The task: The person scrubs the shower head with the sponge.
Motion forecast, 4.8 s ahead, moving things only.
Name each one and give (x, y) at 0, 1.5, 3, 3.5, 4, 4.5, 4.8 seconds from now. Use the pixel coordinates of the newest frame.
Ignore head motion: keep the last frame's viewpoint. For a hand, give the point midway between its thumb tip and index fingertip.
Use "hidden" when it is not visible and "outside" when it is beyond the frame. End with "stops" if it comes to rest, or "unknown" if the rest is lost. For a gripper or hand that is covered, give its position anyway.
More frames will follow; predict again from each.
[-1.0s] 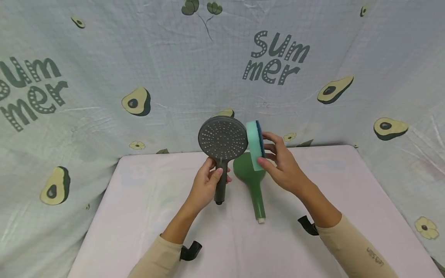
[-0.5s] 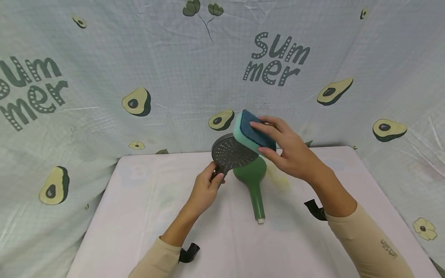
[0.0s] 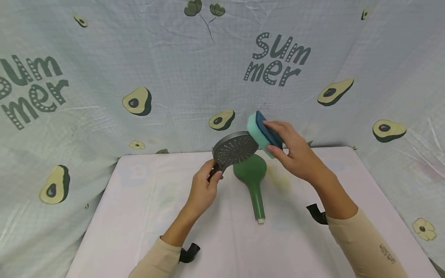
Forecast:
gray shower head: (230, 154) (228, 172) (225, 154) (224, 156) (224, 154) (229, 148) (230, 148)
blue and mint sponge: (264, 134) (237, 155) (259, 151) (271, 158) (267, 161) (259, 153) (253, 152)
left hand: (219, 166) (225, 172) (222, 167) (216, 156) (214, 152) (217, 145) (219, 143)
right hand: (262, 136) (235, 164) (254, 160) (265, 166) (261, 170) (254, 161) (249, 161)

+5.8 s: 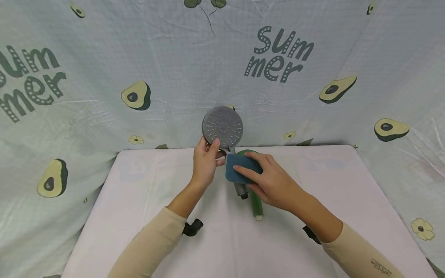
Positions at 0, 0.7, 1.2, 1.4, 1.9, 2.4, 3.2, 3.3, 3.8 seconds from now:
gray shower head: (226, 139) (218, 137) (226, 139) (227, 138) (220, 138) (220, 139) (212, 137) (212, 137) (217, 141)
blue and mint sponge: (243, 169) (244, 190) (237, 166) (235, 162) (234, 193) (238, 167) (241, 182) (239, 177) (238, 159)
left hand: (215, 137) (208, 134) (216, 135) (218, 133) (211, 130) (208, 135) (198, 134) (200, 132) (205, 136)
right hand: (238, 179) (241, 195) (235, 172) (233, 167) (237, 200) (233, 176) (237, 188) (235, 182) (235, 165)

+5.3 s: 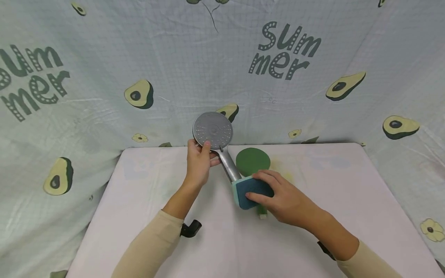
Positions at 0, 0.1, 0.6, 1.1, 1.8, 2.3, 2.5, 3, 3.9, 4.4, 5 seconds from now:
gray shower head: (218, 143) (217, 142) (216, 141) (213, 139) (217, 141) (216, 146) (213, 143) (211, 145) (230, 151) (228, 145) (225, 146)
blue and mint sponge: (252, 192) (258, 189) (235, 198) (253, 190) (247, 188) (261, 177) (263, 174) (261, 175) (258, 159) (246, 156) (247, 195)
left hand: (204, 140) (203, 140) (202, 139) (197, 138) (199, 134) (198, 133) (205, 136) (208, 141) (223, 149) (222, 145) (216, 141)
right hand: (252, 200) (257, 197) (236, 208) (254, 195) (246, 194) (259, 183) (260, 181) (259, 181) (256, 166) (242, 162) (244, 199)

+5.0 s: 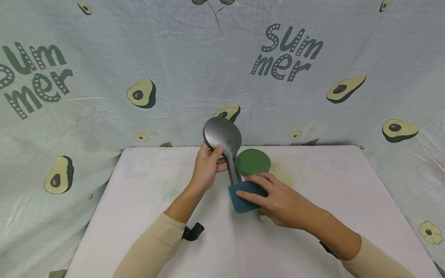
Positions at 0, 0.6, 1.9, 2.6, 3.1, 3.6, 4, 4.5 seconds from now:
gray shower head: (227, 147) (231, 150) (225, 143) (220, 143) (220, 144) (219, 140) (220, 144) (217, 148)
blue and mint sponge: (248, 196) (241, 175) (246, 151) (257, 197) (236, 206) (262, 192) (254, 196) (245, 201)
left hand: (218, 141) (223, 143) (215, 138) (207, 134) (207, 137) (205, 133) (206, 135) (206, 140)
right hand: (245, 200) (241, 180) (244, 155) (256, 201) (236, 216) (261, 196) (252, 201) (244, 209)

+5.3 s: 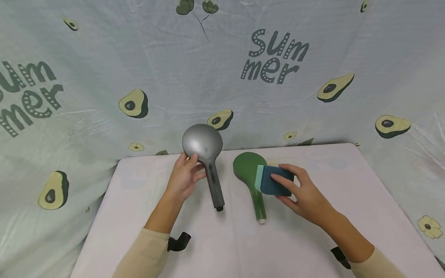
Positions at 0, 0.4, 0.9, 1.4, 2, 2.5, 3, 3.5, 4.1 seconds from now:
gray shower head: (207, 155) (203, 168) (195, 178) (190, 182) stops
blue and mint sponge: (274, 181) (290, 167) (299, 164) (305, 161) (311, 158) (308, 157) (308, 160) (309, 161) (311, 165)
left hand: (194, 149) (192, 163) (185, 173) (179, 177) (174, 176) (172, 176) (169, 174) (173, 173) (177, 172)
right hand: (272, 186) (287, 174) (294, 170) (299, 166) (306, 161) (304, 160) (307, 160) (308, 163) (309, 169)

